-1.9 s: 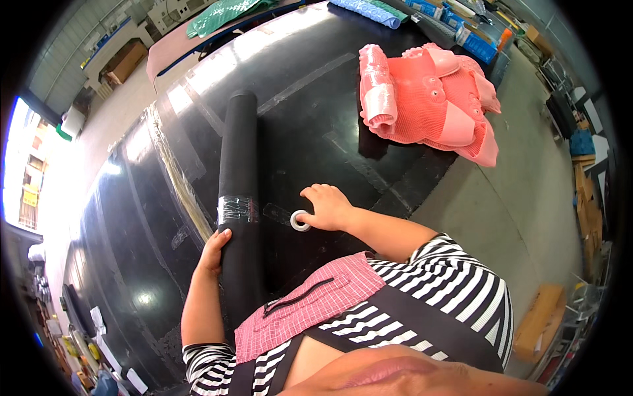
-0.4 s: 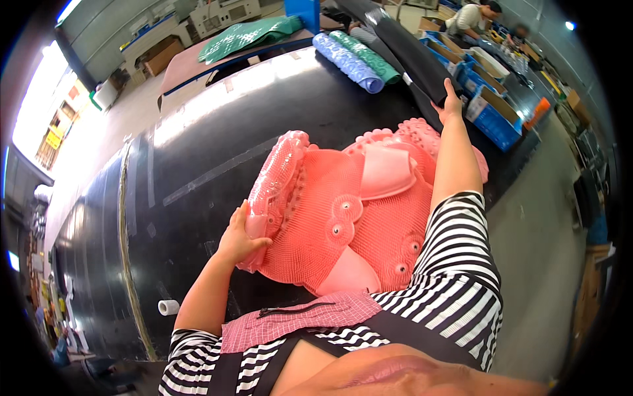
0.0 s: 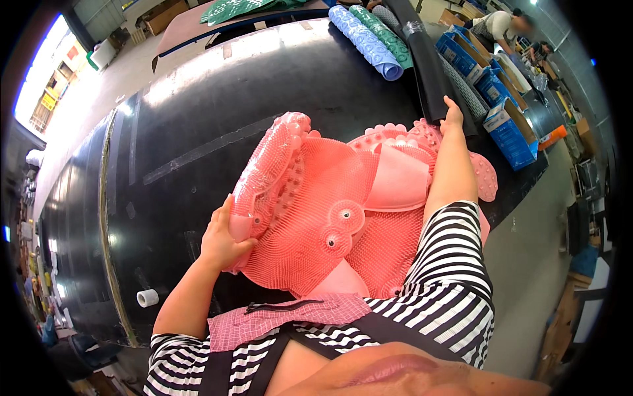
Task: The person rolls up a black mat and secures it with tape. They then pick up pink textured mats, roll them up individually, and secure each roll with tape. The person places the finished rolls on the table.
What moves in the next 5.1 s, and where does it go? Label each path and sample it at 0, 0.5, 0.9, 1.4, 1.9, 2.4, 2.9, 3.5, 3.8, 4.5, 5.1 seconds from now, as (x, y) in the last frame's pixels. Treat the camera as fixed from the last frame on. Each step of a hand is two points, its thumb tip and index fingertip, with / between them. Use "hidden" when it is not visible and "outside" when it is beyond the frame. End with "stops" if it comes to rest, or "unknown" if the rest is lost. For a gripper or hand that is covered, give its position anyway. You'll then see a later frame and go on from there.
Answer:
black rolled mat: (421, 54) (320, 159) stops
plastic-wrapped pink mat roll: (266, 183) (256, 201) (173, 248) (98, 317) (108, 219) (121, 210) (103, 269) stops
pink textured mat: (321, 213) (321, 213) (321, 213) (321, 213) (321, 213) (321, 213) (317, 221) (191, 183) (142, 185) (221, 247) (212, 239)
left hand: (254, 243)/(228, 195) (262, 230)/(241, 182) (189, 221)/(219, 212) (146, 270)/(164, 269) (120, 213)/(118, 199) (143, 211)/(127, 195) (249, 246)/(256, 239) (53, 107)/(70, 78) (212, 244)/(223, 241) (234, 307)/(222, 287) (193, 297)/(189, 289)
right hand: (445, 95)/(446, 100) (396, 221)/(387, 183) (355, 331)/(352, 307) (259, 322)/(258, 306) (267, 319)/(271, 304) (355, 288)/(391, 279) (358, 274)/(378, 250) (238, 264)/(250, 244) (231, 280)/(224, 253) (269, 278)/(278, 257) (271, 272)/(275, 249)

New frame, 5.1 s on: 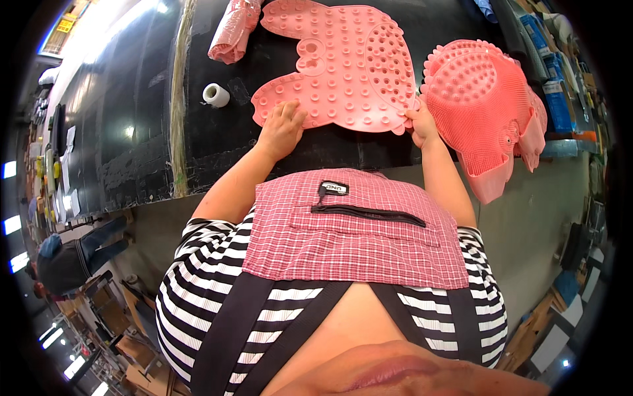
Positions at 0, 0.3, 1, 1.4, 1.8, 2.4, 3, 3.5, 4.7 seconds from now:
pink textured mat: (341, 67) (352, 68) (345, 79) (349, 86) (350, 85) (350, 68) (348, 67) (346, 61) (344, 49)
left hand: (302, 126)/(304, 112) (313, 118)/(315, 112) (304, 136)/(306, 132) (306, 119)/(303, 114) (305, 131)/(308, 118) (297, 99)/(297, 93) (295, 91)/(299, 87) (309, 63)/(298, 67) (324, 69)/(311, 47)
right hand: (401, 108)/(403, 91) (380, 127)/(393, 106) (359, 137)/(357, 132) (361, 127)/(360, 125) (365, 136)/(362, 123) (367, 105)/(366, 97) (362, 114)/(369, 104) (366, 86)/(374, 83) (360, 65)/(372, 63)

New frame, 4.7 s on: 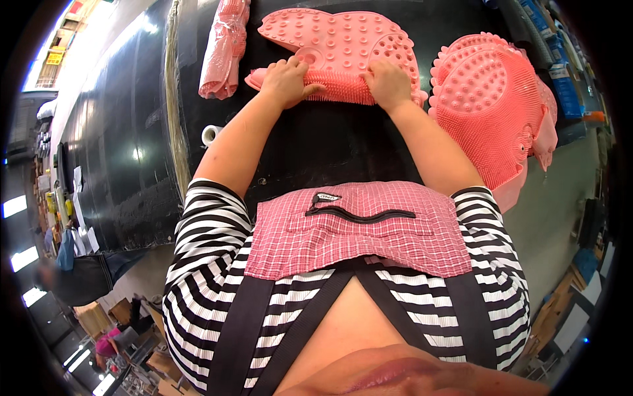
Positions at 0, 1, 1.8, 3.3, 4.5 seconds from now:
roll of clear tape: (212, 136) (212, 136) (212, 136) (267, 107) (364, 189)
pink textured mat: (339, 64) (338, 44) (342, 126) (336, 147) (343, 149)
left hand: (322, 88)/(305, 65) (349, 38)/(333, 35) (323, 151)/(325, 125) (282, 112)/(270, 93) (346, 117)/(338, 111)
right hand: (359, 78)/(370, 74) (352, 68)/(363, 39) (367, 152)/(365, 118) (360, 130)/(355, 123) (353, 171)/(351, 123)

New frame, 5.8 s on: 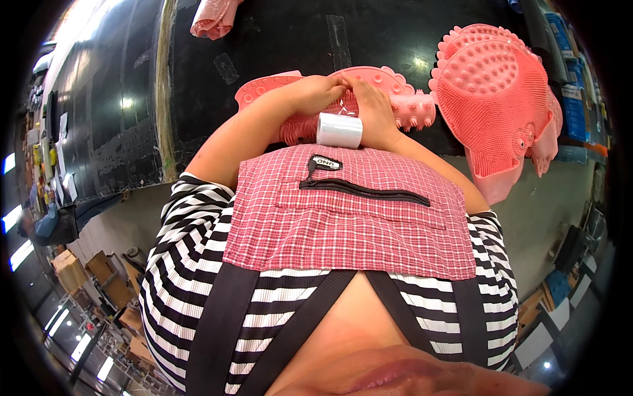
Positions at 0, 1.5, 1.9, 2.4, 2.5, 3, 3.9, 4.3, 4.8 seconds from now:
roll of clear tape: (339, 130) (333, 7) outside (342, 101) (340, 101) outside (344, 46) (344, 24) (344, 37)
pink textured mat: (331, 101) (322, 17) outside (333, 50) (333, 48) outside (318, 28) (325, 29) (320, 10)
left hand: (342, 88)/(345, 85) (310, 11)/outside (319, 27)/outside (313, 72)/(318, 56) (313, 67)/(316, 53) (324, 46)/(324, 15) (306, 62)/(308, 50) (308, 33)/(309, 19) (317, 31)/(311, 16)
right hand: (336, 115)/(342, 75) (331, 8)/(327, 6) outside (337, 89)/(331, 67) (337, 95)/(331, 72) outside (336, 40)/(330, 28) (336, 27)/(330, 21) (338, 39)/(331, 30)

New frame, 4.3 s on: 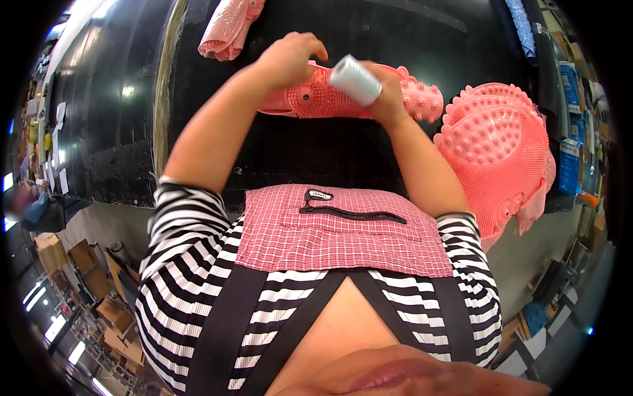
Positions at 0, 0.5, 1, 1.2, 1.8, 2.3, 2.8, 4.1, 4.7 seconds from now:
roll of clear tape: (356, 80) (352, 97) (412, 155) (407, 160) (468, 230) (493, 241) (482, 169) (425, 174) (410, 165)
pink textured mat: (336, 97) (335, 73) outside outside (221, 13) stops
pink textured mat: (493, 153) (493, 153) (493, 153) (493, 153) (493, 153) (491, 172) (499, 100) (377, 109) (354, 95)
left hand: (317, 81)/(320, 62) (326, 78)/(322, 58) (308, 1)/outside (301, 28)/outside (376, 120)/(379, 123) (450, 171)/(443, 173) (591, 100)/(593, 100) (323, 32)/(316, 31) (304, 58)/(277, 49)
right hand: (347, 84)/(342, 74) (347, 98)/(341, 87) (409, 146)/(405, 141) (406, 155)/(404, 147) (465, 223)/(473, 214) (493, 240)/(493, 233) (476, 156)/(478, 139) (427, 173)/(424, 165) (417, 162)/(412, 156)

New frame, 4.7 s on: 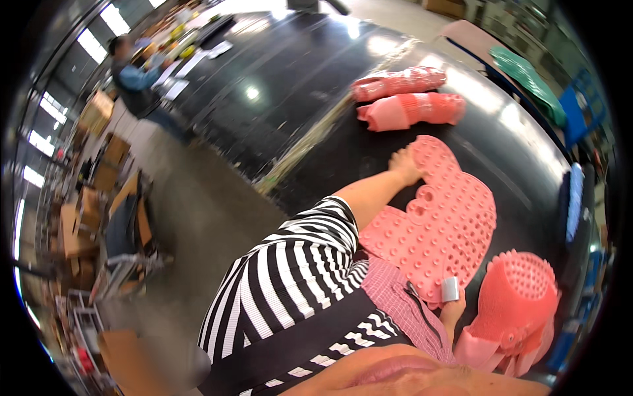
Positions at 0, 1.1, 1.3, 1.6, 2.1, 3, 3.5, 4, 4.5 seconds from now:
roll of clear tape: (450, 289) (499, 263) (490, 259) stops
left hand: (428, 178)/(415, 160) (392, 248)/(396, 245) (374, 250)/(376, 248) (375, 251)/(377, 248) (375, 252)/(377, 248) (373, 250)/(380, 246) (378, 245)/(383, 242) (368, 254)/(375, 249) (381, 240)/(383, 228)
right hand: (453, 292)/(452, 287) (503, 266)/(504, 263) (497, 255)/(500, 251) (499, 249)/(498, 252) (423, 285)/(425, 275) (417, 291)/(420, 280) (426, 296)/(429, 286) (417, 297)/(418, 293) (423, 283)/(425, 280)

